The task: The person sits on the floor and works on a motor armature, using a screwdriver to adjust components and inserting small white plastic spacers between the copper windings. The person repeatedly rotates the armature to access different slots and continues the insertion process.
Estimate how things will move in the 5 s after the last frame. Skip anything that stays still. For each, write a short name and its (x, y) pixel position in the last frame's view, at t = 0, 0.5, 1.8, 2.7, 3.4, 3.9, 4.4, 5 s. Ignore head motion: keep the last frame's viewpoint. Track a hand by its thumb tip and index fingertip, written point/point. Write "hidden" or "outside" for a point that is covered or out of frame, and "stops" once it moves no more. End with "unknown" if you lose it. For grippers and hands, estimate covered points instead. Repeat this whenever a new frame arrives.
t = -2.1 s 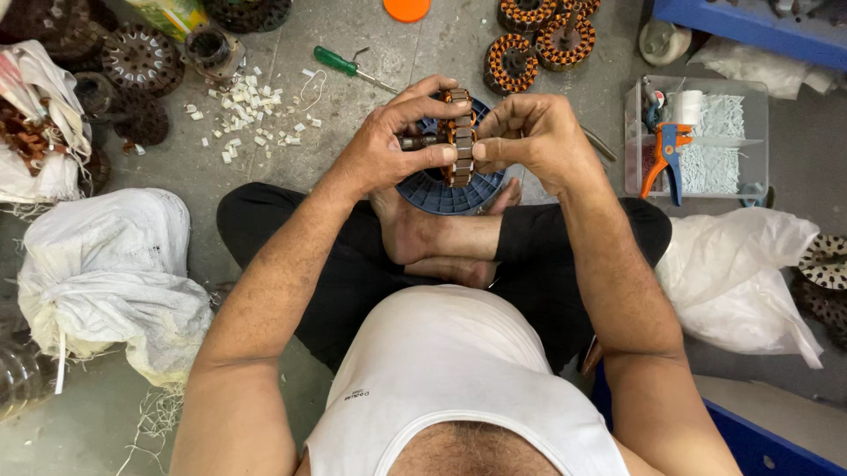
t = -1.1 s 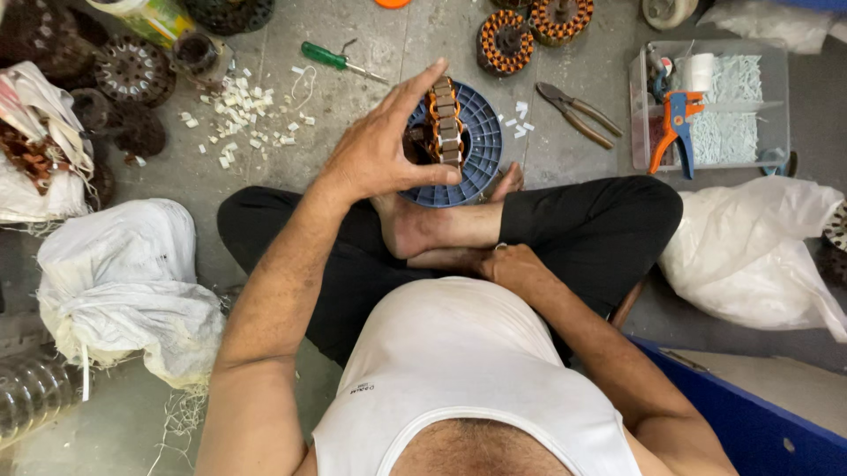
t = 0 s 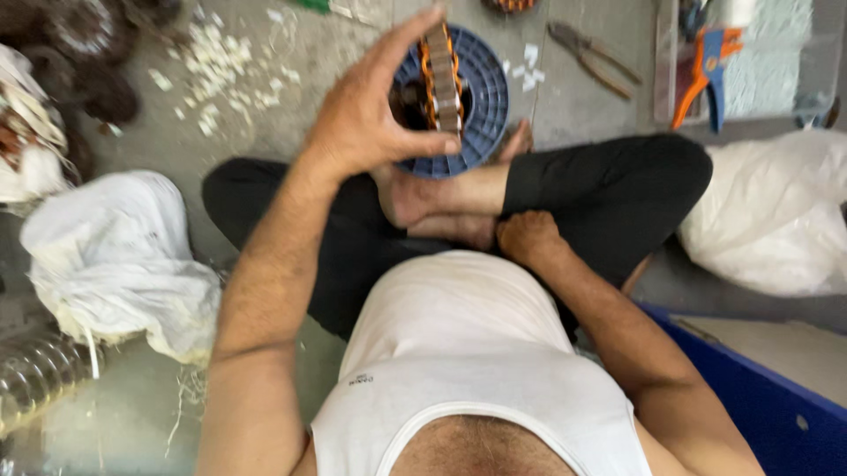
green-handled screwdriver: hidden hidden hidden (574, 118) (552, 117) (564, 128) (546, 138) (546, 110)
left hand: (451, 154)/(428, 19) (451, 164)/(438, 12) (451, 163)/(461, 35) (442, 111)/(466, 48) (441, 115)/(464, 59) (443, 114)/(462, 58) (442, 111)/(463, 57) (458, 138)/(433, 107)
right hand: (507, 234)/(513, 233) (505, 237)/(509, 233) (643, 246)/(651, 235) (511, 116)/(534, 102) (483, 110)/(522, 96) (498, 120)/(541, 109) (480, 116)/(516, 116) (485, 102)/(521, 82)

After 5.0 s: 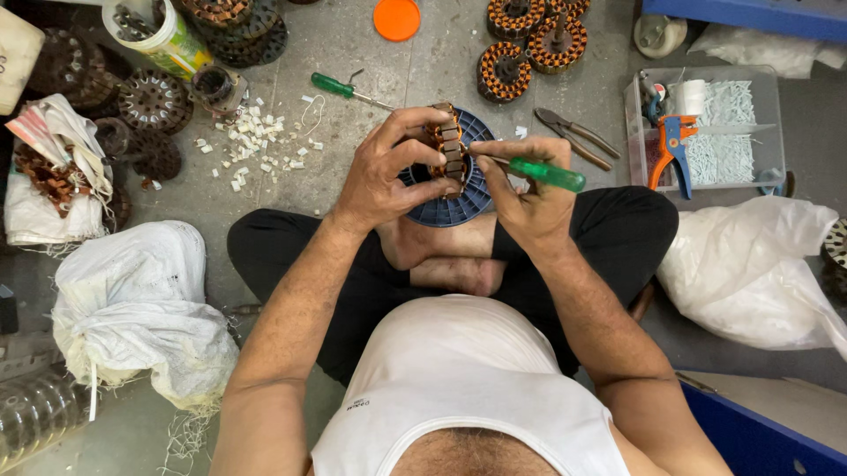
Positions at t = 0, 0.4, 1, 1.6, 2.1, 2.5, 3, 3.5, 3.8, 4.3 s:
copper-wound motor armature with shaft: (450, 147) (453, 149) (448, 146) (451, 150) (450, 145) (453, 154) (453, 154) (453, 154) (453, 154) (465, 158)
green-handled screwdriver: (528, 167) (527, 168) (532, 133) (569, 118) (567, 127) (565, 136) (563, 148) stops
small white plastic spacer: hidden hidden hidden hidden hidden hidden (487, 247) (478, 256) (480, 225) (484, 173)
left hand: (460, 190)/(438, 164) (463, 193)/(438, 167) (457, 190)/(432, 175) (461, 193)/(441, 164) (457, 183)/(435, 149) (416, 188)/(394, 168) (482, 258)/(479, 234) (470, 267)/(466, 254) (486, 265)/(475, 256) (458, 182)/(463, 115)
right hand: (482, 161)/(511, 145) (479, 157)/(505, 150) (484, 148)/(513, 124) (547, 149)/(557, 126) (555, 143)/(558, 133) (541, 143)/(542, 141) (509, 243)/(511, 239) (488, 259)/(489, 246) (492, 258)/(499, 251) (492, 182)/(500, 166)

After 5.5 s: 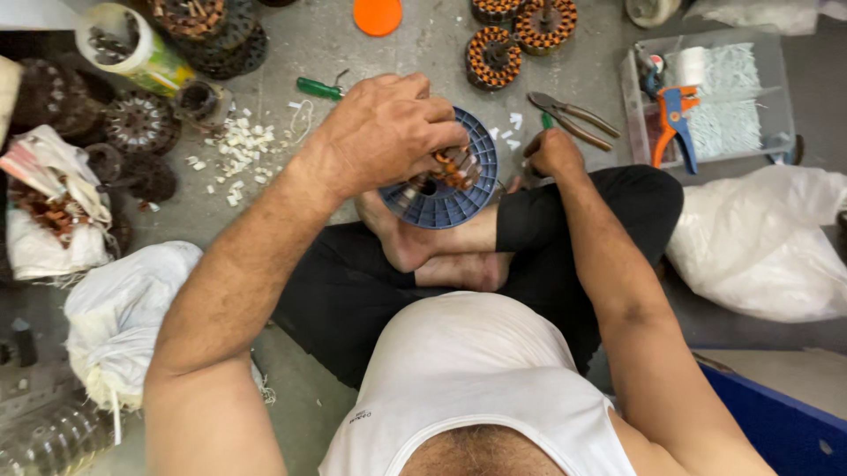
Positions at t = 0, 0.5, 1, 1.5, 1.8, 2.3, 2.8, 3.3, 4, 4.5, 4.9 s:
copper-wound motor armature with shaft: (447, 159) (451, 142) (448, 156) (440, 155) (449, 159) (440, 156) (435, 154) (434, 151) (436, 158) (436, 153) (431, 153)
green-handled screwdriver: (548, 127) (548, 127) (561, 131) (588, 154) (585, 157) (543, 176) (538, 204) (532, 168) (538, 179) (498, 153) (505, 121)
left hand: (432, 164)/(454, 137) (448, 180)/(476, 112) (418, 202)/(508, 142) (453, 210)/(466, 108) (473, 210)/(450, 118) (477, 213)/(444, 120) (436, 180)/(437, 122) (430, 172)/(434, 120) (433, 176)/(422, 157) (447, 201)/(431, 174) (443, 200)/(430, 174)
right hand: (530, 164)/(527, 153) (557, 129)/(568, 120) (547, 154)/(555, 133) (558, 166)/(570, 150) (537, 170)/(563, 151) (486, 184)/(528, 161) (475, 184)/(509, 178) (468, 170)/(506, 156) (483, 166)/(520, 153) (459, 156)/(487, 133) (461, 140)/(492, 103)

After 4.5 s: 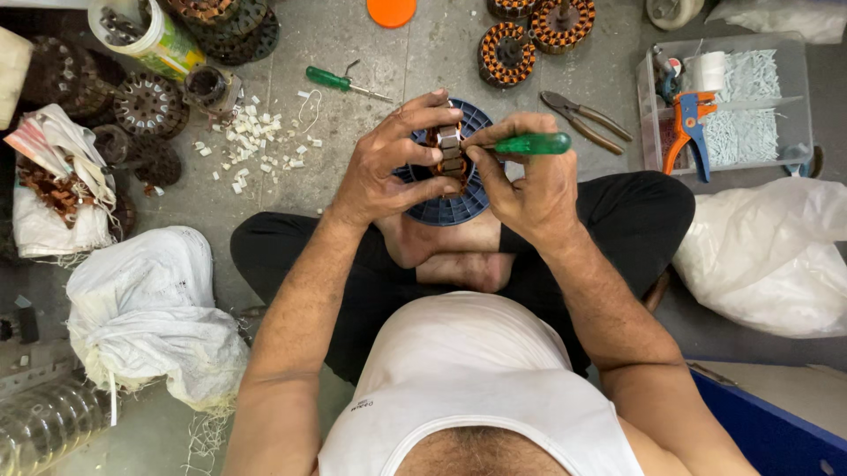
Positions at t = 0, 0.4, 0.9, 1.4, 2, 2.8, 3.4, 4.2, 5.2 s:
green-handled screwdriver: (516, 144) (523, 114) (521, 105) (533, 111) (534, 109) (567, 126) (565, 129) (562, 138) (562, 138)
small white plastic spacer: (550, 158) (550, 158) (550, 158) (550, 158) (550, 158) (550, 158) (525, 157) (484, 155) (466, 160)
left hand: (457, 196)/(443, 168) (454, 194)/(443, 167) (456, 189)/(443, 170) (456, 192)/(439, 173) (455, 194)/(440, 174) (464, 184)/(444, 132) (449, 173)/(450, 113) (442, 169)/(450, 115) (445, 174)/(453, 121)
right hand: (473, 150)/(502, 129) (476, 135)/(509, 99) (475, 130)/(508, 93) (486, 136)/(517, 101) (488, 135)/(519, 101) (576, 154)/(585, 120) (539, 165)/(552, 144) (491, 168)/(493, 145) (473, 168)/(481, 156)

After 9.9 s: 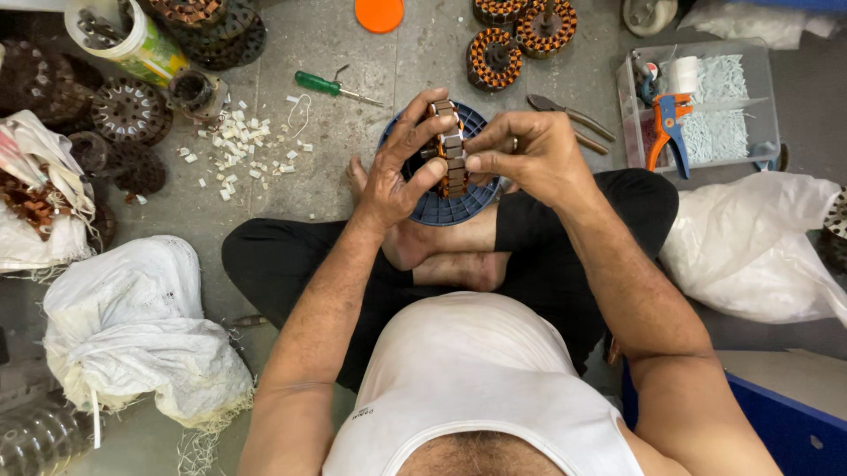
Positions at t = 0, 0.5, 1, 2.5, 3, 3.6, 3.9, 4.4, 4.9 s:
right hand: (472, 160)/(473, 150) (475, 163)/(475, 149) (484, 149)/(477, 137) (475, 171)/(480, 152) stops

